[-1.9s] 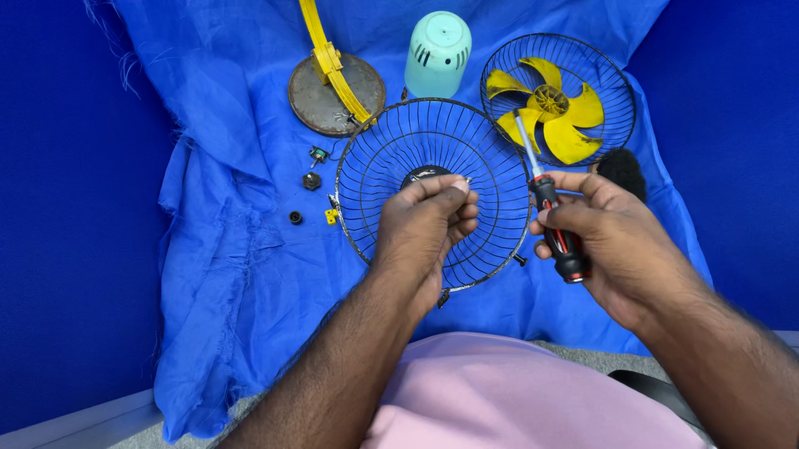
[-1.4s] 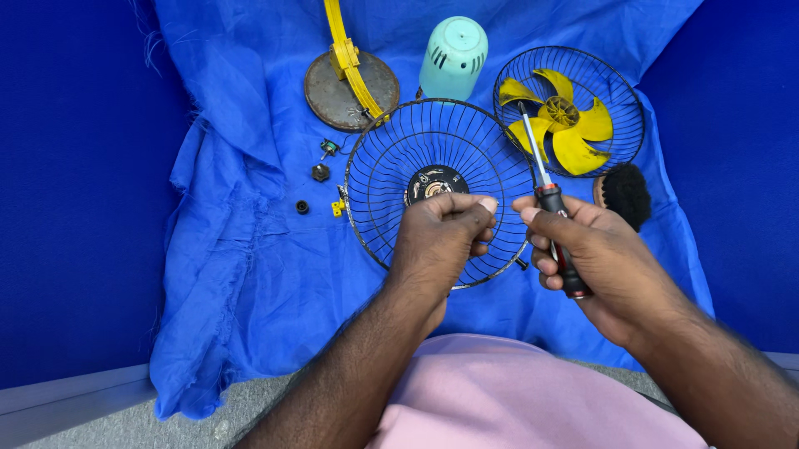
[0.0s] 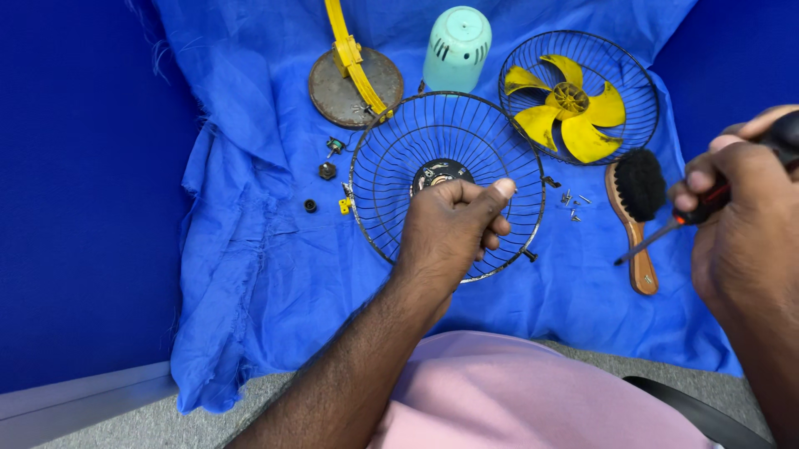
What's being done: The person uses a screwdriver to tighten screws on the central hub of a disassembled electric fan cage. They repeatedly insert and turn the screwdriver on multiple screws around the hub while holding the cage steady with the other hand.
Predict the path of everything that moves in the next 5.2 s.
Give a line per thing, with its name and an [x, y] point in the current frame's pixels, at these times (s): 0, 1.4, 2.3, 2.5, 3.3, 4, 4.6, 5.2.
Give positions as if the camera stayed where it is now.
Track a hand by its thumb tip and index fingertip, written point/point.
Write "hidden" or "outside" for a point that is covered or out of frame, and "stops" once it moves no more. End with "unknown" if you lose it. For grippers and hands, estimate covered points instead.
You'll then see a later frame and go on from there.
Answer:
red and black screwdriver: [712, 200] [592, 189] [636, 208] [647, 199] [625, 106] [627, 72] [592, 101] [567, 92]
small metal screw: hidden [571, 199] [597, 160] [609, 129] [499, 156] [480, 180] [489, 202] [477, 203]
left hand: [513, 185]/[500, 216] [522, 209]/[523, 213] [512, 198]/[514, 201] [545, 162]/[550, 176] [493, 146]/[498, 160] [477, 191]/[476, 193] [488, 207]/[486, 208] [482, 215]/[481, 204]
right hand: [721, 139]/[728, 148] [578, 206]/[581, 196] [609, 160]/[605, 166] [628, 128]/[608, 135] [683, 40]/[672, 27] outside/[709, 0] [623, 36]/outside [599, 53]/outside

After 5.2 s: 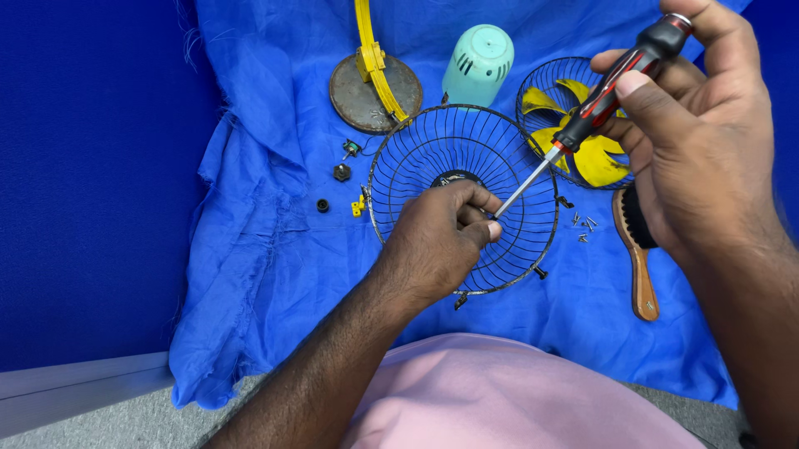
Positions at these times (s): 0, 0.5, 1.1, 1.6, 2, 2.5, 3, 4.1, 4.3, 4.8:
red and black screwdriver: [589, 117] [536, 88] [486, 120] [480, 125] [475, 119] [461, 109] [470, 115] [465, 111] [467, 113] [458, 118]
small metal screw: [491, 218] [461, 165] hidden hidden hidden hidden hidden hidden hidden hidden
left hand: [496, 231]/[495, 219] [460, 176]/[468, 152] [441, 179]/[456, 157] [438, 178]/[449, 160] [432, 211]/[434, 192] [446, 257]/[445, 206] [434, 249]/[441, 205] [440, 257]/[441, 206] [435, 251]/[443, 206] [434, 252]/[442, 208]
right hand: [625, 82]/[672, 8] [557, 78]/[611, 3] [489, 129]/[499, 75] [489, 130]/[494, 85] [485, 118]/[486, 73] [468, 95]/[479, 53] [481, 107]/[498, 70] [465, 109]/[490, 62] [469, 113]/[494, 62] [461, 121]/[476, 73]

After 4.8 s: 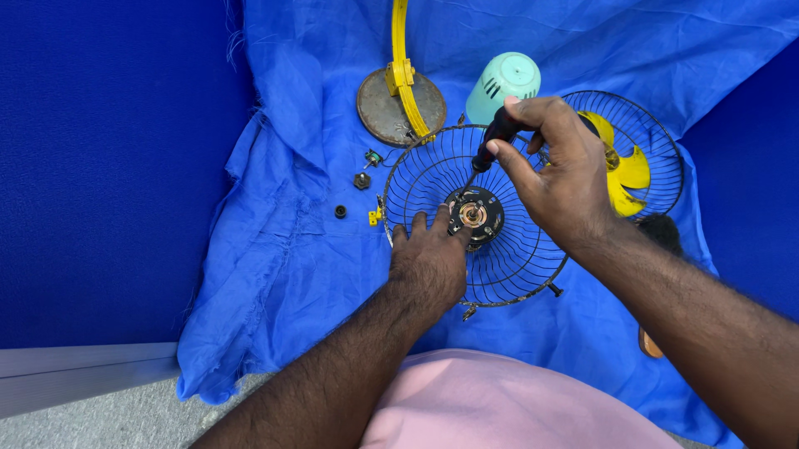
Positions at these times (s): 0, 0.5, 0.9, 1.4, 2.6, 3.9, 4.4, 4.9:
red and black screwdriver: [491, 145] [475, 143] [481, 142] [488, 135] [480, 132] [469, 137] [494, 142] [455, 160]
right hand: [493, 148]/[514, 106] [473, 151]/[483, 108] [493, 144]/[497, 98] [493, 134]/[508, 95] [496, 128]/[502, 91] [477, 145]/[484, 104] [498, 139]/[527, 100] [464, 169]/[465, 134]

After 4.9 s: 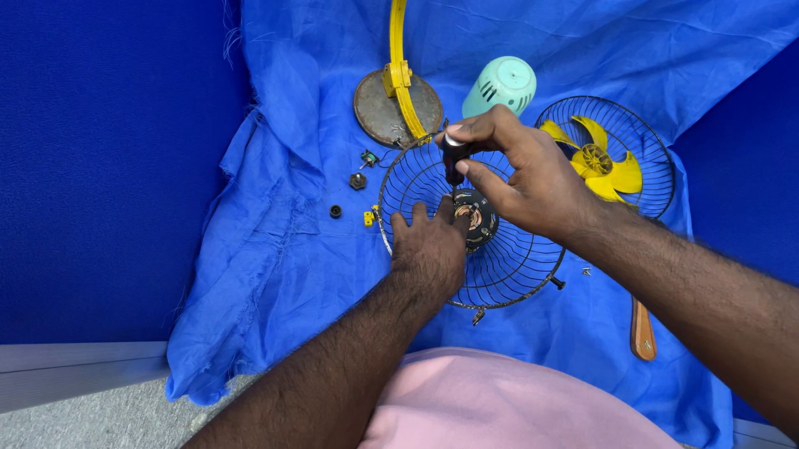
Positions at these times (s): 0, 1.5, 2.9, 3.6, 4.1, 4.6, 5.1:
red and black screwdriver: [453, 162] [468, 162] [476, 160] [486, 173] [479, 148] [482, 159] [488, 143]
right hand: [462, 171]/[464, 136] [475, 172]/[477, 135] [486, 168]/[490, 126] [482, 185]/[503, 146] [490, 158]/[491, 112] [483, 168]/[499, 125] [490, 140]/[511, 104]

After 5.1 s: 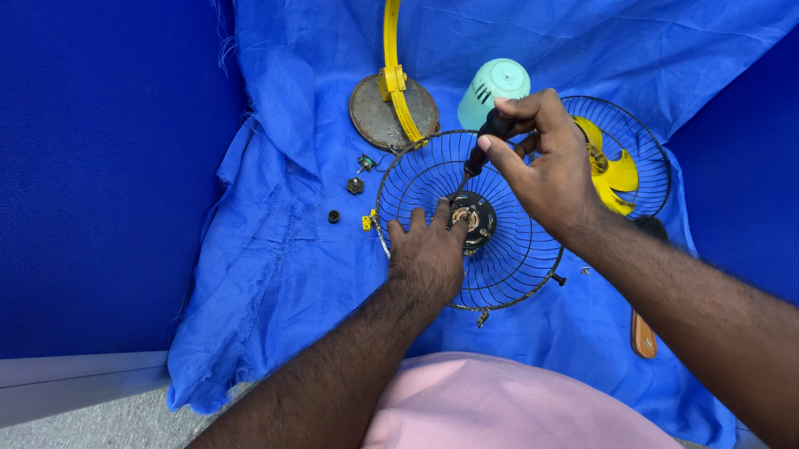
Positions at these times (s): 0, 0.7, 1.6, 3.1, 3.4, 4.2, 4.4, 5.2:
red and black screwdriver: [483, 147] [478, 140] [475, 146] [470, 152] [472, 140] [467, 158] stops
right hand: [485, 144]/[506, 108] [477, 141]/[494, 98] [474, 147]/[499, 108] [481, 160]/[482, 118] [479, 136]/[482, 97] [471, 160]/[481, 121] [475, 168]/[478, 131] [470, 169]/[475, 125]

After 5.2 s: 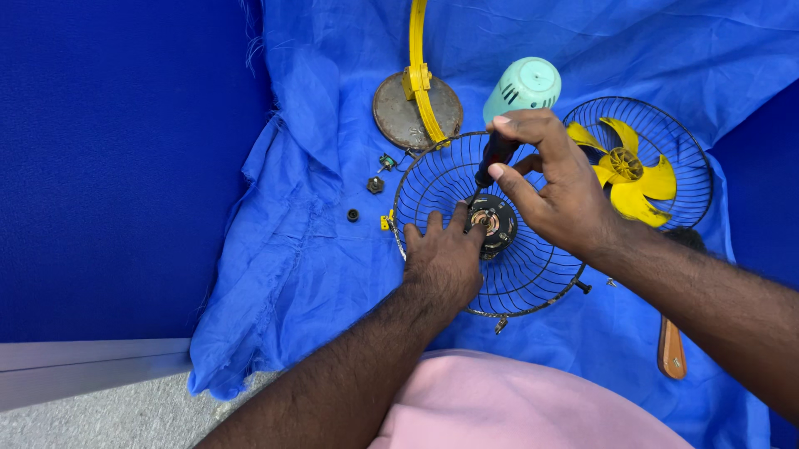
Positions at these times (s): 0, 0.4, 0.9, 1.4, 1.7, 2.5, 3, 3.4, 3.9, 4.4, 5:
right hand: [498, 174]/[506, 130] [500, 158]/[499, 113] [488, 150]/[523, 107] [500, 161]/[509, 118] [504, 154]/[531, 114] [494, 157]/[502, 116] [486, 138]/[513, 101] [467, 149]/[496, 110] [502, 156]/[512, 116] [495, 164]/[508, 121] [487, 167]/[511, 131]

